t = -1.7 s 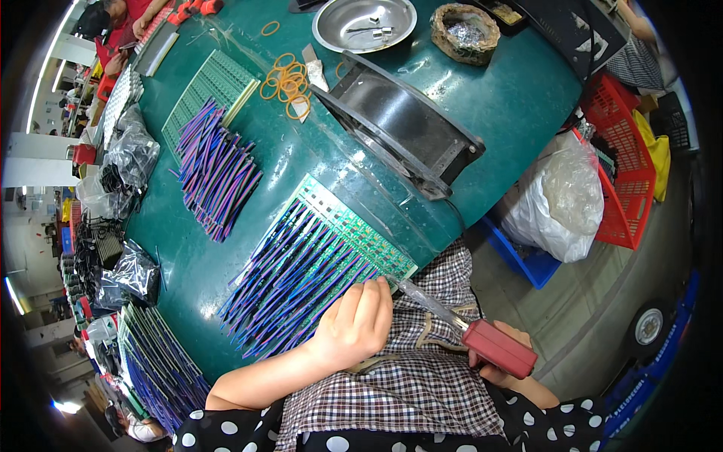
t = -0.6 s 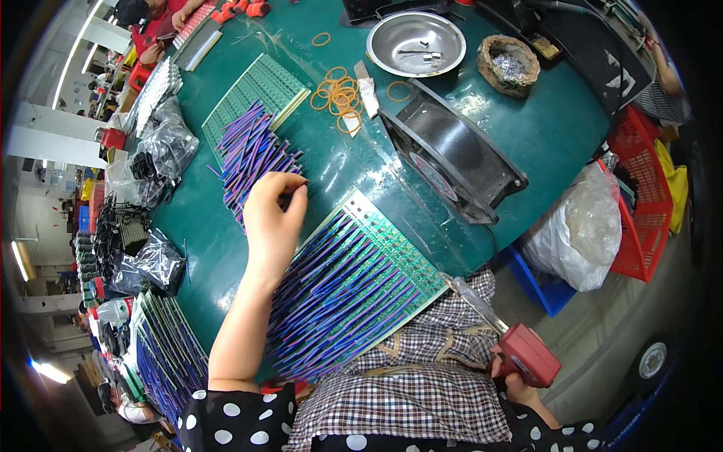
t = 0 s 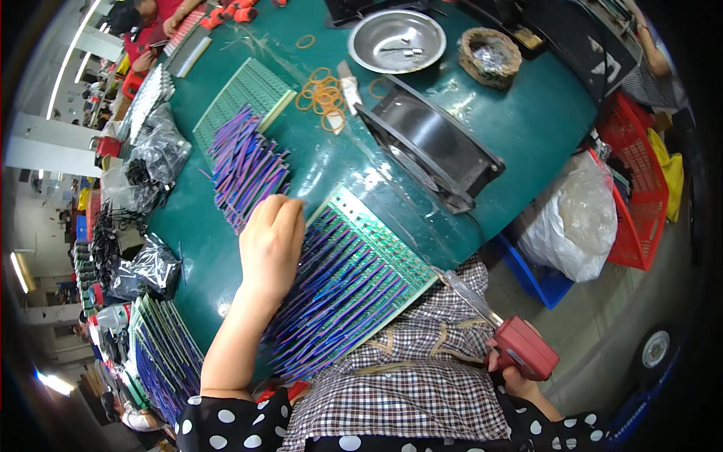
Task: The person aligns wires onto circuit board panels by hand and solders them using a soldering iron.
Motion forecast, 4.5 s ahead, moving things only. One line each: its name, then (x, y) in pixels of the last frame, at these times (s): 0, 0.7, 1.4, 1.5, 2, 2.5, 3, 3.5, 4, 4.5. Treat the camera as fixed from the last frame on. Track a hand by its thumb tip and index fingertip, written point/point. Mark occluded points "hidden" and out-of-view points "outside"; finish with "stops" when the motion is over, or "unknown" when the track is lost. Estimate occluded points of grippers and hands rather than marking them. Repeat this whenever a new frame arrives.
red soldering gun: (515, 339) (506, 355) (495, 359) (499, 358) stops
multicolored ribbon wire: (322, 237) (388, 297) stops
left hand: (300, 214)/(299, 206) (396, 307)/(402, 292) (395, 308)/(402, 290) (394, 309)/(402, 290) (395, 310)/(401, 292) (392, 311)/(403, 291) (395, 310)/(406, 292) (394, 309)/(406, 293) (395, 310)/(405, 292) (395, 315)/(407, 293)
right hand: (504, 375)/(505, 326) (486, 390)/(500, 341) (472, 392)/(491, 344) (474, 392)/(493, 345) (471, 393)/(489, 347) (486, 387)/(496, 351) (487, 389)/(500, 343) (474, 390)/(497, 345) (474, 393)/(491, 349) (475, 392)/(497, 348)

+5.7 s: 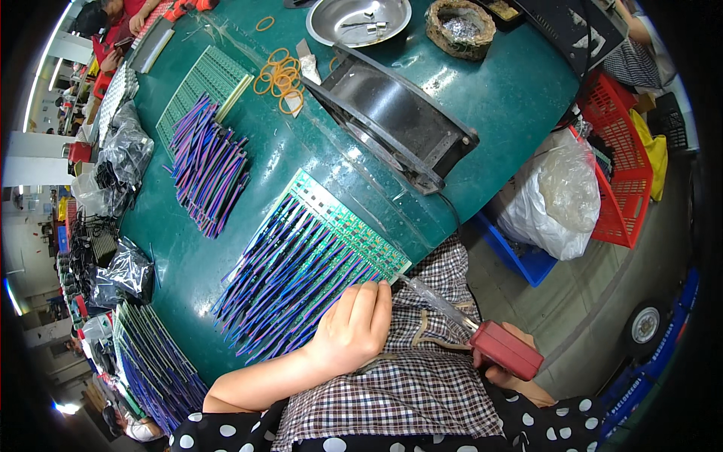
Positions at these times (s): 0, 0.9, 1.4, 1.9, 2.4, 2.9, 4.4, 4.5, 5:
red soldering gun: (495, 344) (538, 302) (543, 263) (535, 308) (533, 310) (532, 311) (575, 320) (574, 322) (522, 321)
green circuit panel with wires: (312, 263) (309, 265) (62, 366) (144, 364) stops
green circuit board panel: (202, 92) (202, 92) (202, 92) (202, 92) (225, 92) (176, 91) (349, 227) stops
left hand: (372, 307)/(382, 279) (349, 307)/(346, 273) (101, 408)/(73, 397) (126, 262)/(110, 256) (213, 91)/(201, 86) (166, 89)/(157, 81) (384, 283)/(382, 232) (373, 281)/(370, 236) (246, 210)/(245, 210)
right hand: (471, 380)/(485, 331) (530, 344)/(517, 303) (491, 295)/(482, 259) (523, 344)/(533, 307) (514, 320)/(509, 278) (512, 351)/(501, 309) (559, 362)/(555, 309) (558, 369)/(554, 304) (502, 372)/(508, 304)

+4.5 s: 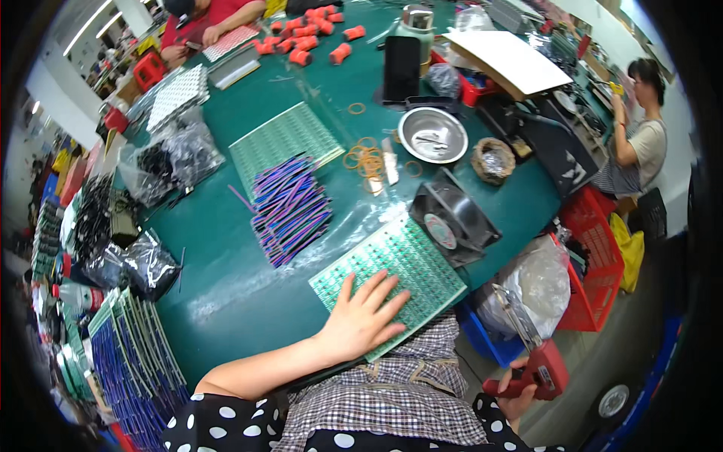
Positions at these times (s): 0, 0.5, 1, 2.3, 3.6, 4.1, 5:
red soldering gun: (543, 360) (505, 359) (486, 353) (417, 346) (416, 346) (412, 345) (408, 343)
multicolored ribbon wire: hidden (293, 239) (305, 283) hidden (297, 302) stops
left hand: (398, 327)/(406, 293) (306, 253)/(305, 252) (315, 281)/(322, 280) unknown
right hand: (534, 391)/(527, 353) (493, 392)/(493, 352) (478, 385)/(475, 346) (398, 379)/(408, 332) (400, 378)/(409, 346) (398, 374)/(405, 345) (396, 376)/(410, 329)

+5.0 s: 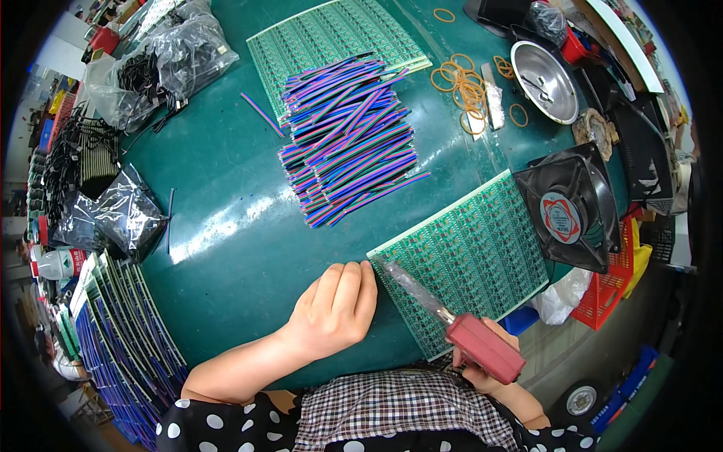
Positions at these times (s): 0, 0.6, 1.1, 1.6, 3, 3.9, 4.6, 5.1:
red soldering gun: (471, 338) (472, 341) (496, 336) (533, 337) (473, 346) (472, 350) (481, 348) (509, 341)
multicolored ribbon wire: hidden hidden hidden (379, 170) (342, 285) stops
left hand: (352, 284)/(363, 265) (351, 281)/(365, 265) (352, 285)/(364, 265) (406, 196)/(408, 189) (353, 288)/(367, 272) (353, 289)/(367, 273) (353, 289)/(367, 273) (372, 229)/(377, 207)
right hand: (454, 379)/(473, 318) (449, 382)/(476, 319) (464, 378)/(482, 320) (518, 376)/(513, 322) (457, 382)/(463, 335) (451, 389)/(477, 330) (455, 389)/(480, 329) (492, 380)/(483, 329)

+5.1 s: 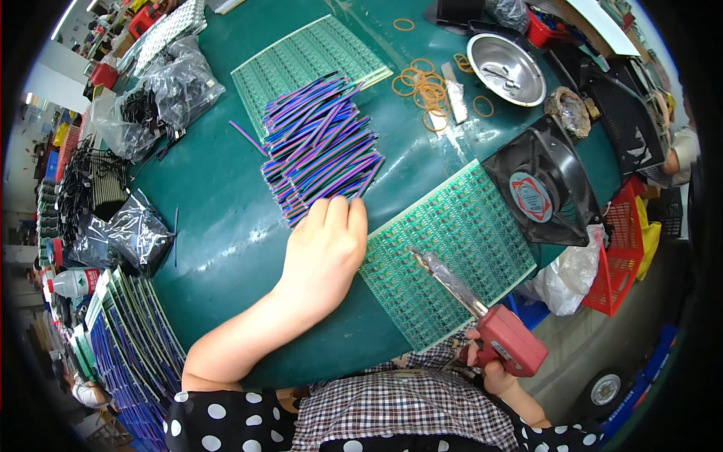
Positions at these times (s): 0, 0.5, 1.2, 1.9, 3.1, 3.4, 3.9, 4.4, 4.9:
red soldering gun: (503, 330) (513, 324) (516, 330) (510, 330) (468, 345) (471, 347) (466, 349) (468, 349) (483, 346)
multicolored ribbon wire: (361, 190) (356, 195) (331, 224) (299, 239) (335, 291) stops
left hand: (351, 230)/(354, 209) (356, 213)/(349, 206) (343, 224)/(341, 217) (304, 246)/(306, 237) (343, 295)/(355, 278) unknown
right hand: (486, 369)/(477, 320) (501, 365)/(496, 315) (502, 369)/(499, 320) (493, 373)/(499, 314) (438, 387)/(462, 333) (451, 387)/(463, 336) (438, 386)/(459, 335) (448, 387)/(466, 329) (455, 386)/(477, 326)

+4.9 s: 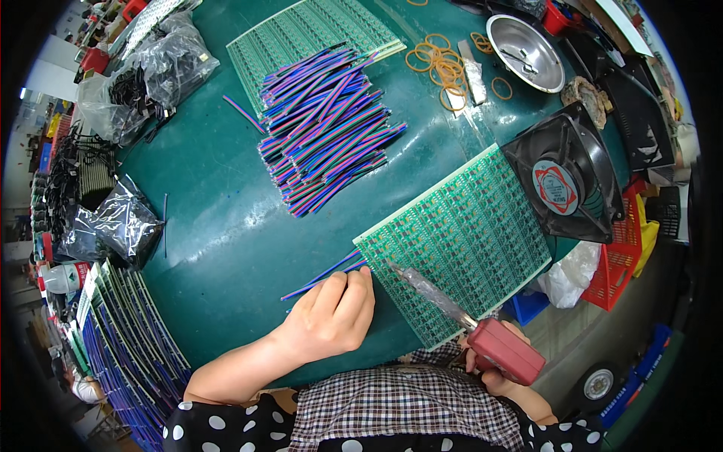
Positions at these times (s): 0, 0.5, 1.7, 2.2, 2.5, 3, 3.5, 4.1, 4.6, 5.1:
red soldering gun: (493, 341) (511, 331) (514, 329) (517, 326) (518, 326) (512, 330) (492, 343) (481, 345) stops
multicolored ribbon wire: hidden (311, 196) (311, 202) (233, 240) (238, 243) (315, 274) (347, 289) stops
left hand: (349, 291)/(362, 271) (312, 218)/(315, 206) (297, 224)/(299, 212) (208, 233)/(199, 229) (243, 257)/(241, 239) (317, 285)/(324, 272) (353, 295)/(364, 276) stops
right hand: (463, 382)/(487, 320) (494, 372)/(483, 325) (501, 373)/(491, 320) (507, 366)/(494, 319) (507, 365)/(498, 317) (500, 370)/(494, 316) (468, 383)/(484, 323) (464, 386)/(474, 333) (472, 388)/(471, 343) (474, 385)/(469, 342)

